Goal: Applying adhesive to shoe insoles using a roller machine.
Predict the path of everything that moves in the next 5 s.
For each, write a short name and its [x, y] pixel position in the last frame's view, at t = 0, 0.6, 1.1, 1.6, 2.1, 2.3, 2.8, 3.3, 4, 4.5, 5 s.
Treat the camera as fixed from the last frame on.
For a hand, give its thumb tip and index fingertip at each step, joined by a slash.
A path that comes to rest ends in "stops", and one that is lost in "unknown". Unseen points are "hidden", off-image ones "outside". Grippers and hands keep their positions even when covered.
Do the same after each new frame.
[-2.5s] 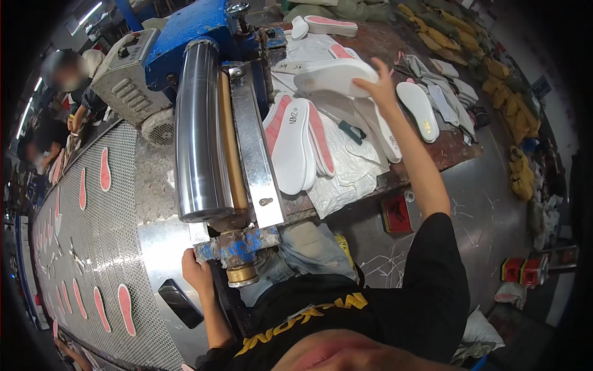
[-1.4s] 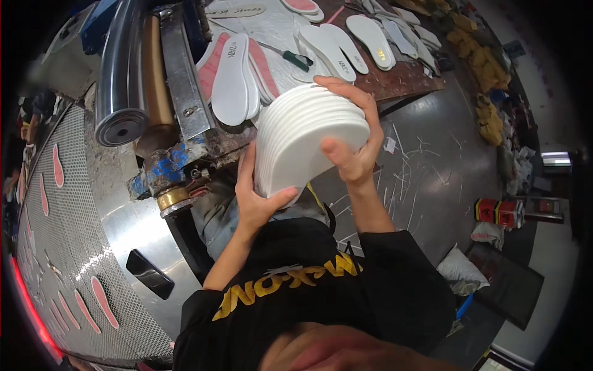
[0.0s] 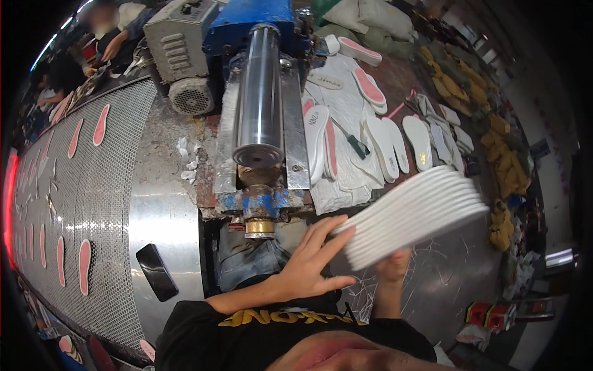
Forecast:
tall stack of white insoles: [415, 215] outside outside [265, 0] stops
white insole with pink underside: hidden hidden hidden [384, 78] [269, 110] [222, 113] [137, 196] [125, 178] [126, 119] stops
left hand: [350, 272]/[346, 225] [202, 232]/[203, 245] [191, 235]/[194, 243] [184, 218]/[189, 225] [213, 140]/[232, 80] [178, 145]/[204, 86] [113, 198]/[137, 194] [104, 194]/[119, 187] [137, 161]/[140, 173] [147, 166]/[144, 173] [146, 169]/[144, 175]
right hand: [398, 256]/[399, 215] outside outside [428, 72]/[418, 67] [328, 102]/[314, 101] [310, 111]/[295, 103] [347, 158]/[340, 159] [351, 177]/[345, 179] [341, 175]/[344, 167] [305, 168]/[330, 146] [289, 176]/[319, 148]

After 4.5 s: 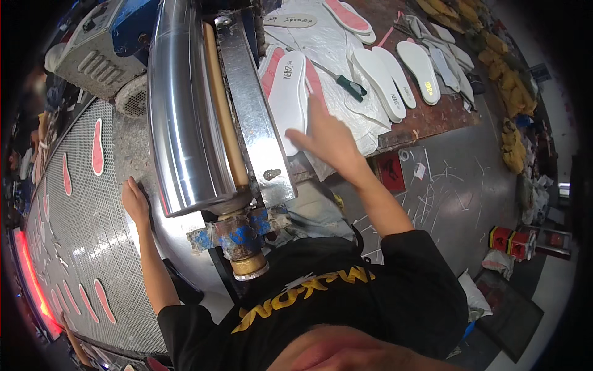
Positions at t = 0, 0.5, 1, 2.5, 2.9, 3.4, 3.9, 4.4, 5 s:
white insole with pink underside: [288, 100] [286, 100] [350, 77] [331, 85] [335, 89] [343, 95] [286, 50] [156, 114] [135, 208]
small stack of pink and white insoles: [314, 85] [314, 85] [314, 85] [335, 94] [338, 118] stops
left hand: [132, 182]/[133, 188] [133, 183]/[134, 189] [135, 182]/[136, 189] [139, 177]/[139, 184] [139, 176]/[139, 185] [140, 177]/[140, 182] [133, 129]/[132, 100] [147, 154]/[132, 89] [132, 217]/[132, 203]
right hand: [293, 133]/[317, 97] [277, 147]/[304, 105] [381, 106]/[393, 91] [345, 95]/[351, 84] [346, 121]/[363, 103] [384, 108]/[388, 96] [361, 18]/[348, 15] [263, 68]/[248, 86] [347, 102]/[337, 107]

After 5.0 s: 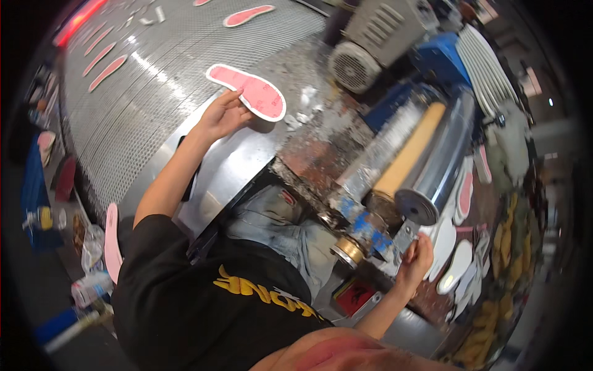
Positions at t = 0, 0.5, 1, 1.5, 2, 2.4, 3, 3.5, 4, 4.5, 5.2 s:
white insole with pink underside: [247, 91] [129, 85] [125, 76] stops
white insole with pink underside: [441, 238] [441, 238] [441, 238] [454, 241] [457, 257] [477, 213] [392, 116] [178, 101] [140, 104] stops
white insole with pink underside: hidden hidden hidden hidden hidden hidden hidden hidden hidden [507, 62] [433, 51]
left hand: [238, 91]/[248, 85] [135, 84]/[143, 84] [225, 100]/[221, 107] [238, 111]/[233, 115] [249, 115]/[246, 114] [384, 125]/[408, 104] [310, 105]/[339, 73] [177, 97]/[185, 93] [200, 100]/[203, 103] [253, 130]/[243, 124] [259, 129]/[249, 119]
right hand: [424, 237]/[417, 233] [410, 236]/[406, 232] [418, 247]/[426, 250] [398, 252]/[419, 254] [453, 278]/[457, 269] [479, 213]/[476, 202] [442, 207]/[429, 197] [426, 233]/[418, 228] [512, 173]/[516, 163] [523, 82]/[516, 85] [449, 53]/[470, 46]

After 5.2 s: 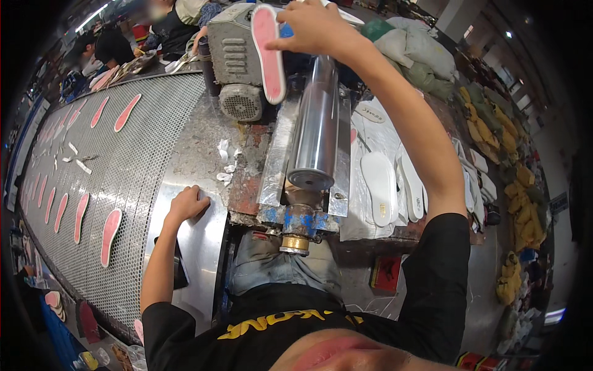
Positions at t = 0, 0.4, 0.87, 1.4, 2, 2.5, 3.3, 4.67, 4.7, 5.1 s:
white insole with pink underside: [269, 53] [251, 165] [251, 165] [253, 207] [315, 260] [368, 139] [193, 157] [134, 117] stops
left hand: [207, 199]/[196, 197] [212, 194]/[204, 187] [251, 177]/[252, 161] [255, 232]/[250, 208] [271, 292]/[281, 268] [265, 160]/[279, 115] [168, 185]/[181, 172] [179, 165]/[175, 173] [179, 165]/[175, 173] [183, 167]/[178, 172]
right hand: [280, 43]/[295, 20] [277, 49]/[287, 40] [413, 179]/[408, 176] [348, 238]/[347, 243] [362, 237]/[360, 222] [415, 131]/[409, 123] [379, 173]/[369, 167] [408, 198]/[418, 195] [402, 201]/[413, 198] [382, 211]/[395, 208]

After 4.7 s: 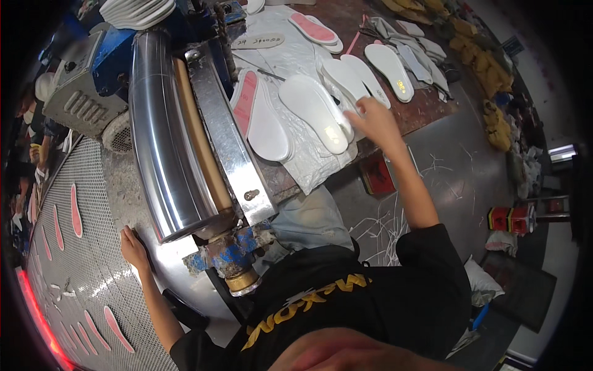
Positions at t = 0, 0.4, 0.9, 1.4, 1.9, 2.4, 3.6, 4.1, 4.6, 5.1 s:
white insole with pink underside: [314, 112] [312, 104] [301, 70] [147, 158] [139, 255] [150, 325] [131, 333] stops
white insole with pink underside: hidden hidden hidden hidden hidden hidden outside [333, 66] [201, 121] [121, 187]
left hand: [126, 228]/[130, 235] [130, 227]/[132, 232] [124, 188]/[116, 166] [143, 197]/[118, 135] [144, 264]/[135, 242] [148, 323]/[149, 311] [182, 235]/[185, 243] [179, 229]/[175, 237] [157, 189]/[138, 125] [126, 249]/[117, 207]
right hand: [350, 113]/[361, 102] [334, 134]/[347, 123] [364, 32]/[350, 31] [234, 96]/[217, 109] [321, 124]/[314, 133] [317, 108]/[311, 115] outside [354, 18]/[341, 18] [281, 77]/[268, 84] [273, 99]/[264, 108]

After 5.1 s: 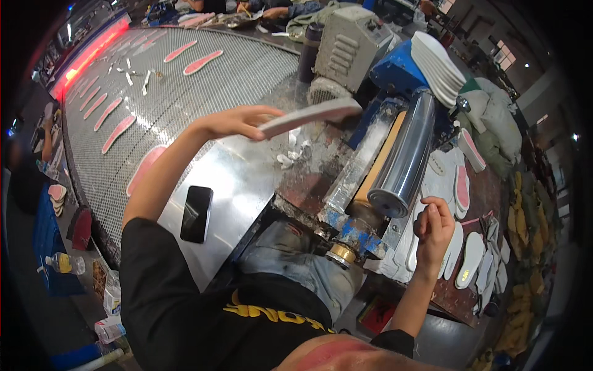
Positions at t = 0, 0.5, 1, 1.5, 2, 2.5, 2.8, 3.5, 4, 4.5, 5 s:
white insole with pink underside: [309, 117] [216, 140] [230, 72] stops
white insole with pink underside: [446, 243] [446, 243] [446, 243] [446, 243] [446, 243] [446, 243] [456, 238] [470, 218] [458, 236] [423, 173] [335, 136]
left hand: [262, 140]/[283, 118] [189, 136]/[208, 141] [215, 93]/[222, 103] [251, 128]/[245, 135] [246, 134]/[240, 138] [254, 139]/[246, 142] [261, 147]/[250, 143] [253, 143]/[248, 144] [260, 144]/[252, 147] [348, 137]/[361, 113] [304, 143]/[330, 115]
right hand: [434, 203]/[424, 202] [419, 241]/[413, 242] [403, 268]/[398, 271] [380, 262]/[375, 263] [422, 261]/[419, 260] [433, 261]/[443, 269] [448, 259]/[460, 261] [450, 263]/[457, 234] [472, 250]/[473, 234] [462, 195]/[457, 188] [426, 203]/[415, 195]

